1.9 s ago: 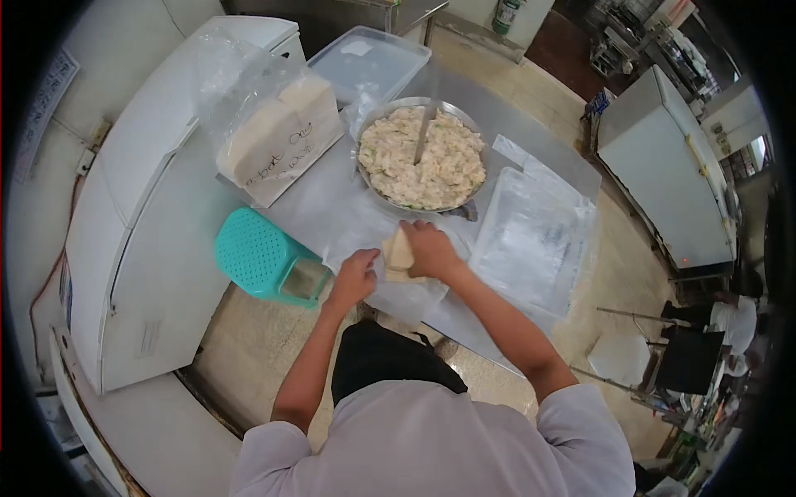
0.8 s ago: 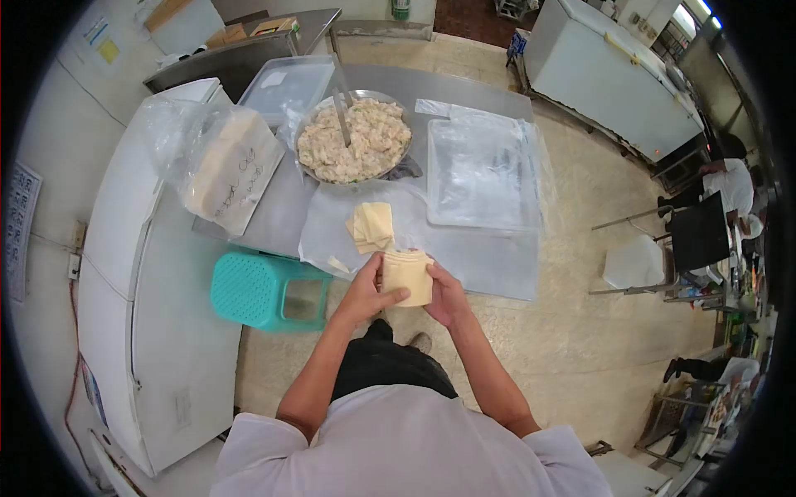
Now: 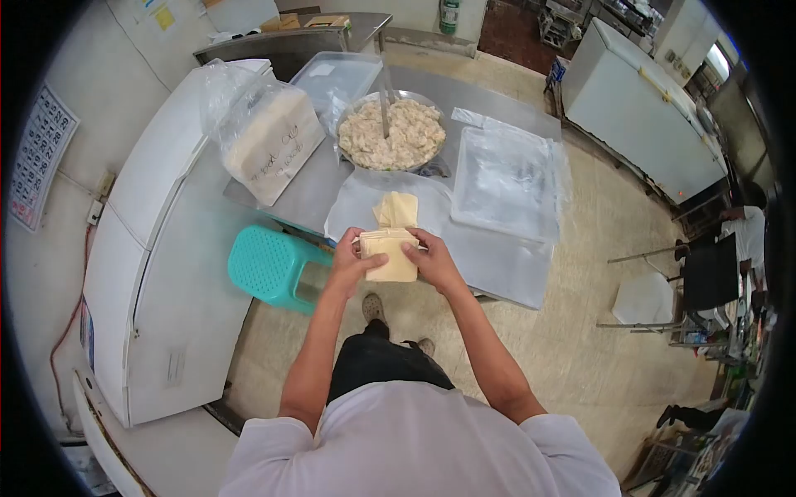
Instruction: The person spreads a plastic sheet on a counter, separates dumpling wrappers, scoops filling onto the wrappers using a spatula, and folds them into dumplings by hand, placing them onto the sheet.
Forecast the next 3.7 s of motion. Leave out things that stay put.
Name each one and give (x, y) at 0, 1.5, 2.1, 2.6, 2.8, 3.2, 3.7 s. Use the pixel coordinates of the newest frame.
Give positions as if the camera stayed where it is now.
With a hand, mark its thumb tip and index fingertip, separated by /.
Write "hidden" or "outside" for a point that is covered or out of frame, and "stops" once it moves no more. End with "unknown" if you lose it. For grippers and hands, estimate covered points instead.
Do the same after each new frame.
stack of yellow dumpling wrappers: (389, 256) (405, 214) stops
flat metal spatula: (384, 113) (384, 113) hidden hidden hidden hidden outside
left hand: (388, 258)/(371, 236) (387, 200)/(392, 178) (372, 95)/(372, 92) (496, 154)/(497, 147) (529, 211)/(531, 203) (540, 318)/(543, 313) outside
right hand: (404, 244)/(403, 233) (425, 215)/(428, 209) (459, 310)/(468, 301) (397, 399)/(406, 400) (382, 413)/(391, 415) (361, 446)/(368, 447) (334, 491)/(338, 490)

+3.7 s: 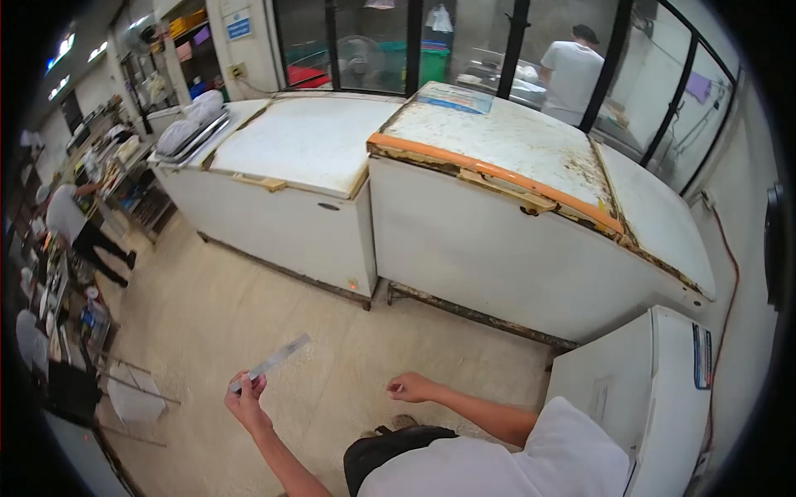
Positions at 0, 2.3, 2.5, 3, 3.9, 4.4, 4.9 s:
flat metal spatula: (270, 363) (523, 66) hidden hidden hidden hidden hidden
left hand: (245, 374)/(247, 372) (516, 58)/(517, 61) (512, 79)/(513, 82) (604, 121)/(613, 112) outside unknown
right hand: (391, 398)/(389, 391) (484, 394)/(479, 397) (480, 397)/(474, 400) (424, 456)/(419, 457) outside outside outside

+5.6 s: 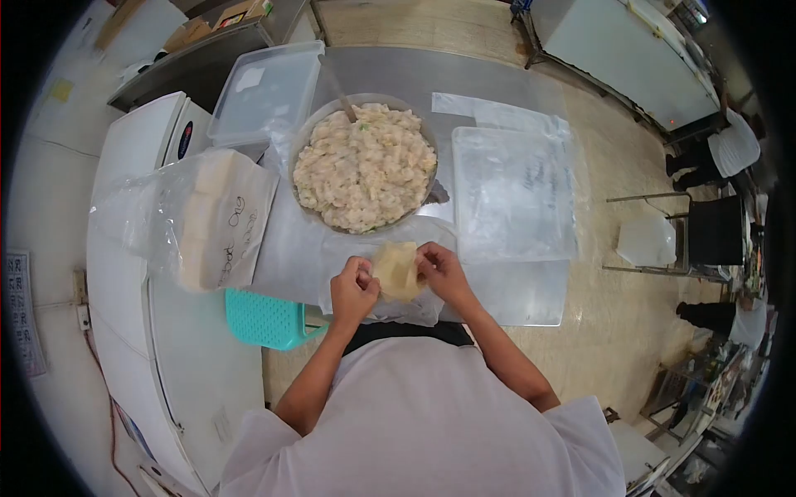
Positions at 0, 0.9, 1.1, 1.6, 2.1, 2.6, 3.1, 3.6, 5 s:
flat metal spatula: (340, 93) (332, 103) (297, 139) (350, 223) (352, 236) (343, 236) (357, 237) (360, 241) (341, 245)
single dumpling wrapper: (396, 267) (472, 267) (468, 262) (464, 274) (441, 249) (443, 250) (449, 252) (435, 242) (448, 226)
left hand: (377, 280)/(370, 268) (324, 89)/(322, 90) (275, 149)/(289, 141) (324, 243)/(336, 231) (339, 250)/(345, 239) (322, 256)/(334, 239) (344, 252)/(354, 237) (345, 255)/(346, 243) (321, 263)/(336, 244)
right hand: (415, 260)/(415, 264) (488, 250)/(468, 242) (482, 246)/(463, 241) (480, 258)/(461, 249) (459, 236)/(442, 228) (461, 238)/(446, 229) (467, 240)/(452, 231) (450, 227)/(435, 221) (469, 214)/(446, 203)

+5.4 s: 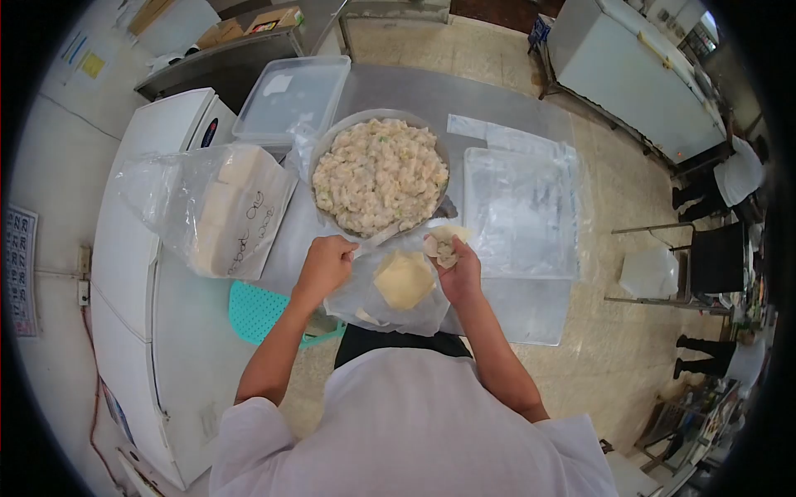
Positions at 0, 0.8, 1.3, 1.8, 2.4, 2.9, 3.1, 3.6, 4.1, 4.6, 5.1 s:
flat metal spatula: (369, 242) (401, 245) (370, 238) (357, 225) (397, 177) (423, 189) (424, 208) (493, 212) (490, 206) (486, 203) (495, 200)
single dumpling wrapper: (444, 245) (444, 223) (419, 193) (416, 215) (440, 215) (472, 236) (494, 249) (534, 272) (482, 262) (474, 264) (472, 255)
clear plastic-lined tray: (521, 214) (521, 214) (521, 214) (521, 214) (521, 214) (521, 214) (521, 214) (521, 221) (527, 238) (529, 238) (530, 246)
left hand: (347, 257)/(355, 245) (367, 274)/(386, 257) (363, 263)/(371, 250) (317, 258)/(330, 236) (435, 235)/(415, 222) (452, 247)/(438, 228) (438, 257)/(427, 246) (472, 237)/(473, 231) (476, 235)/(471, 227) (476, 237)/(467, 229) (481, 224)/(474, 218)
right hand: (458, 236)/(444, 228) (461, 216)/(440, 203) (433, 211)/(422, 186) (400, 224)/(399, 218) (461, 199)/(435, 214) (505, 203)/(486, 228) (568, 212)/(553, 237) (539, 265)/(535, 267) (488, 267)/(488, 249) (482, 268)/(484, 252) (504, 292)/(504, 284)

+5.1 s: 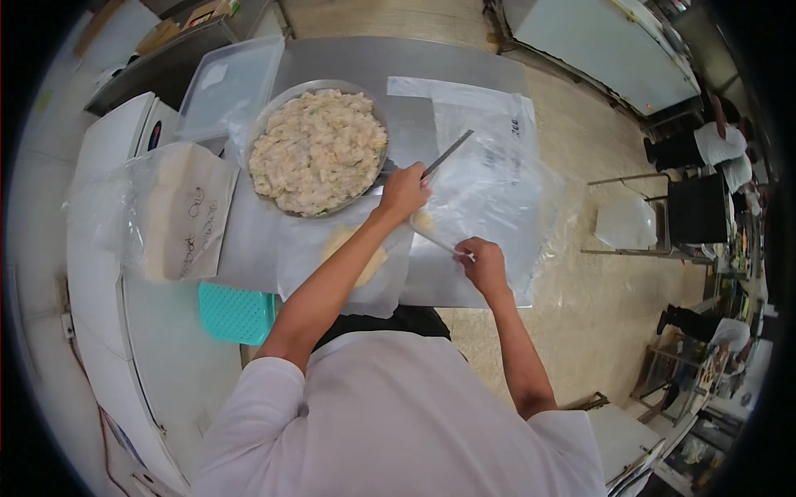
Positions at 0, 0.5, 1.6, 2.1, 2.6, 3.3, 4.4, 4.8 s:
flat metal spatula: (442, 159) (261, 191) (268, 248) (276, 230) (310, 220) (319, 231) (309, 220) (317, 220)
single dumpling wrapper: hidden hidden (386, 231) (390, 232) (392, 213) (365, 184) (394, 203) (372, 206)
left hand: (429, 187)/(420, 182) (266, 228)/(261, 218) (262, 261)/(268, 243) (270, 237)/(281, 223) (303, 230)/(304, 221) (295, 255)/(310, 235) (294, 233)/(309, 218) (299, 231)/(304, 220)
right hand: (463, 257)/(461, 248) (338, 271)/(340, 263) (405, 215)/(381, 215) (398, 218)/(384, 212) (407, 199)/(391, 191) (386, 175)/(362, 166) (410, 191)/(391, 181) (384, 191)/(368, 186)

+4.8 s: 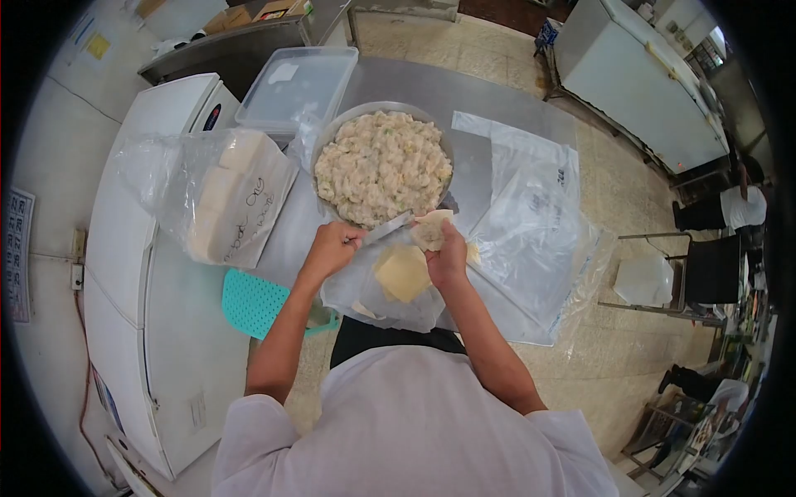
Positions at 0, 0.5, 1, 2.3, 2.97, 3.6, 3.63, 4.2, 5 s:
flat metal spatula: (378, 234) (376, 226) (393, 242) hidden (378, 199) (437, 207) (440, 207) (477, 214) (475, 214)
single dumpling wrapper: (432, 230) (434, 212) (438, 209) (457, 225) (508, 250) (479, 239) stops
left hand: (359, 240)/(365, 232) (356, 243)/(363, 231) (372, 261)/(389, 247) (465, 241)/(441, 226) (404, 243)/(382, 236) (417, 261)/(402, 256) (423, 262)/(410, 257) (465, 230)/(463, 225) (463, 231)/(461, 227)
right hand: (446, 219)/(430, 211) (455, 204)/(434, 191) (460, 202)/(440, 189) (481, 197)/(457, 213) (518, 225)/(509, 248) (482, 249)/(481, 228) (481, 249)/(482, 229) (480, 254)/(480, 245) (485, 244)/(488, 229)

